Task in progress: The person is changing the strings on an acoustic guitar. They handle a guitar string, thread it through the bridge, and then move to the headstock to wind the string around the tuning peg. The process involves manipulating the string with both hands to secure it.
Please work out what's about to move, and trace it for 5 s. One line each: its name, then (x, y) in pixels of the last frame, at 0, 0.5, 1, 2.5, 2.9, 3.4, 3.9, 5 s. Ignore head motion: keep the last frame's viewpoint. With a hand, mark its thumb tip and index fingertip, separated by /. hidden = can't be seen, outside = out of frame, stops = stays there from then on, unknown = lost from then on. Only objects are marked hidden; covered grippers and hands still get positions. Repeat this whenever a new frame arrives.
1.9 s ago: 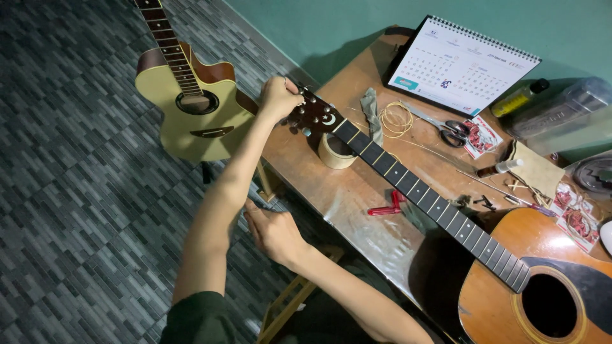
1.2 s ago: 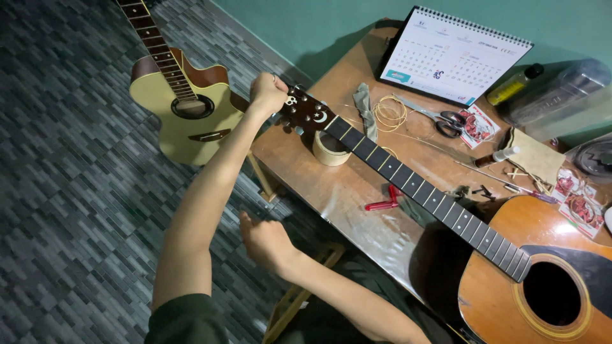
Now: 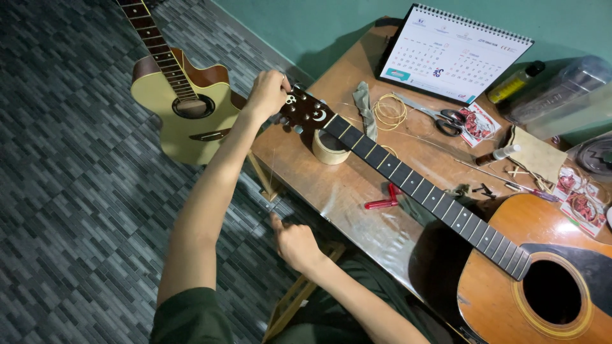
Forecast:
thin metal guitar string: (273, 167) (272, 171) (280, 171) (290, 90) (294, 86) (285, 107) (426, 238) outside
left hand: (283, 91)/(290, 91) (283, 88)/(290, 84) (280, 85)/(289, 85) (286, 82)/(290, 84) (290, 81)/(294, 83) (278, 80)/(279, 78) (418, 248)/(421, 242) outside
right hand: (280, 238)/(275, 218) (282, 240)/(276, 217) (300, 231)/(289, 213) (298, 90)/(297, 88) (297, 80)/(297, 79) (279, 63)/(277, 60) (431, 246)/(423, 230) outside

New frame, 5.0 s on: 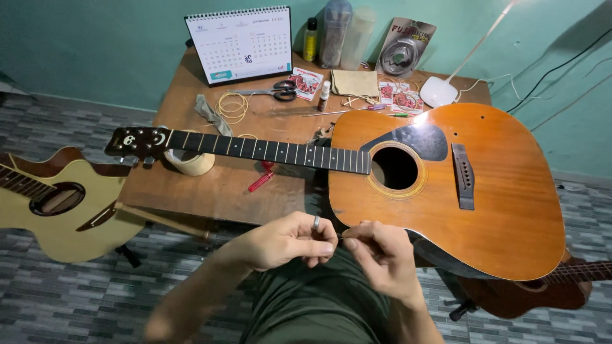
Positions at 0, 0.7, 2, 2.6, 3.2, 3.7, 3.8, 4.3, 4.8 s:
thin metal guitar string: (340, 238) (345, 237) (342, 223) (339, 212) (337, 215) (334, 215) (332, 215) (334, 213) (342, 227)
left hand: (332, 249)/(333, 254) (344, 237)/(329, 249) (334, 227)/(335, 223) (332, 216)/(337, 206) (330, 216)/(336, 210) (327, 213)/(334, 209) (326, 213)/(332, 209) (332, 211)/(335, 198) (340, 225)/(337, 227)
right hand: (347, 241)/(346, 242) (343, 243)/(351, 247) (342, 231)/(347, 227) (343, 219)/(345, 217) (336, 223)/(342, 228) (332, 222)/(338, 227) (331, 222)/(336, 225) (334, 219)/(335, 217) (348, 229)/(347, 230)

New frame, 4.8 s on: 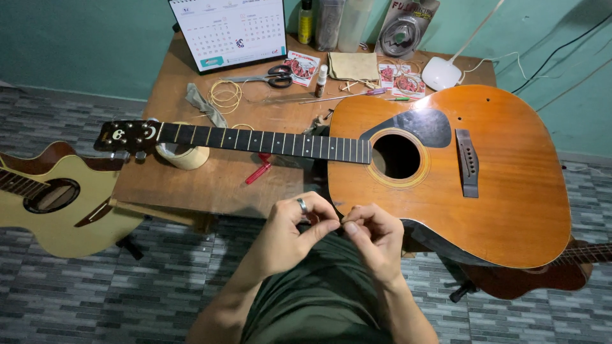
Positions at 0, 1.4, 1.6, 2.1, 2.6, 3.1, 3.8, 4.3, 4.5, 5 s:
thin metal guitar string: (341, 223) (351, 236) (351, 233) (358, 241) (355, 251) (342, 262) (353, 243) (362, 247) (366, 242) (362, 234)
left hand: (338, 222)/(336, 223) (343, 234)/(340, 240) (345, 232)/(344, 235) (352, 237)/(347, 241) (353, 253)/(346, 254) (344, 265)/(331, 263) (352, 243)/(337, 245) (355, 249)/(349, 252) (358, 244)/(354, 245) (356, 237)/(348, 237)
right hand: (347, 224)/(347, 225) (360, 236)/(364, 245) (355, 233)/(366, 242) (365, 244)/(364, 243) (362, 250)/(361, 249) (352, 261)/(350, 259) (359, 244)/(357, 242) (374, 246)/(367, 243) (373, 246)/(369, 242) (369, 240)/(370, 236)

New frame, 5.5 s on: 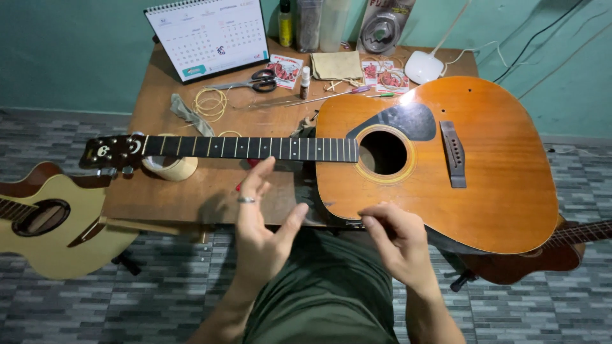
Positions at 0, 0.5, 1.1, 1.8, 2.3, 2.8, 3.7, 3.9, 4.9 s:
thin metal guitar string: (356, 216) (350, 190) (352, 190) (325, 206) (351, 215) (358, 195) (339, 198) (356, 206) (350, 196)
left hand: (312, 213)/(286, 171) (301, 183)/(312, 202) (321, 198)/(316, 180) (320, 182)/(335, 187) (349, 200)/(351, 201) (349, 207)/(359, 196) (323, 192)/(330, 186) (349, 215)/(352, 217) (332, 192)/(338, 189)
right hand: (364, 219)/(359, 220) (374, 197)/(366, 190) (360, 200)/(357, 187) (328, 233)/(315, 225) (349, 231)/(352, 218) (364, 216)/(360, 194) (354, 209)/(351, 199) (363, 199)/(359, 191) (368, 208)/(366, 204)

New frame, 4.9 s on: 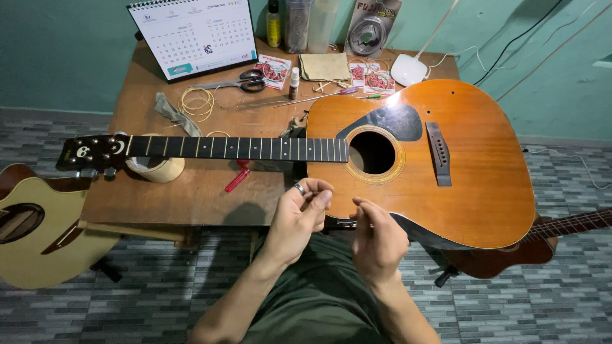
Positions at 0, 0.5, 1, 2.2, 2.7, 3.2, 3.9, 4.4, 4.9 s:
thin metal guitar string: (343, 196) (351, 207) (358, 213) (341, 207) (342, 205) (338, 204) (337, 218) (344, 211) (340, 220)
left hand: (326, 192)/(332, 189) (349, 206)/(350, 208) (351, 224)/(355, 222) (323, 203)/(325, 204) (327, 201)/(329, 202) (328, 208)/(338, 202) (330, 210)/(334, 218) (336, 216)/(334, 206) (332, 226)/(339, 225)
right hand: (361, 207)/(360, 203) (359, 210)/(346, 207) (371, 207)/(359, 220) (357, 209)/(354, 207) (350, 210)/(350, 198) (345, 207)/(339, 204) (340, 219)/(340, 214) (358, 214)/(357, 213) (348, 221)/(346, 216)

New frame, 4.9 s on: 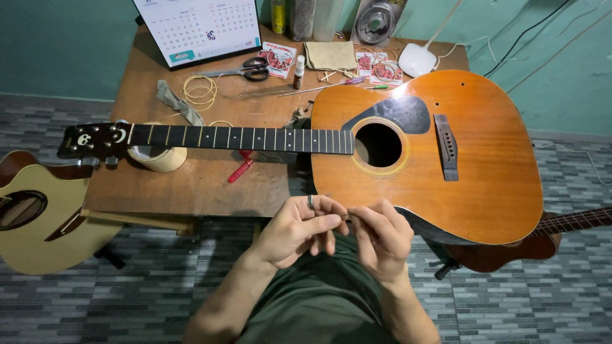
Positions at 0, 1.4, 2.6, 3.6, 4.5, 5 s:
thin metal guitar string: (347, 215) (346, 224) (347, 232) (339, 210) (338, 204) (341, 205)
left hand: (339, 221)/(346, 220) (342, 228)/(346, 231) (340, 235)/(343, 238) (329, 211)/(335, 219) (328, 190)/(331, 213) (331, 200)/(337, 216)
right hand: (356, 216)/(354, 210) (350, 222)/(347, 226) (354, 232)/(351, 233) (348, 214)/(339, 204) (346, 207)/(340, 208) (351, 206)/(343, 205)

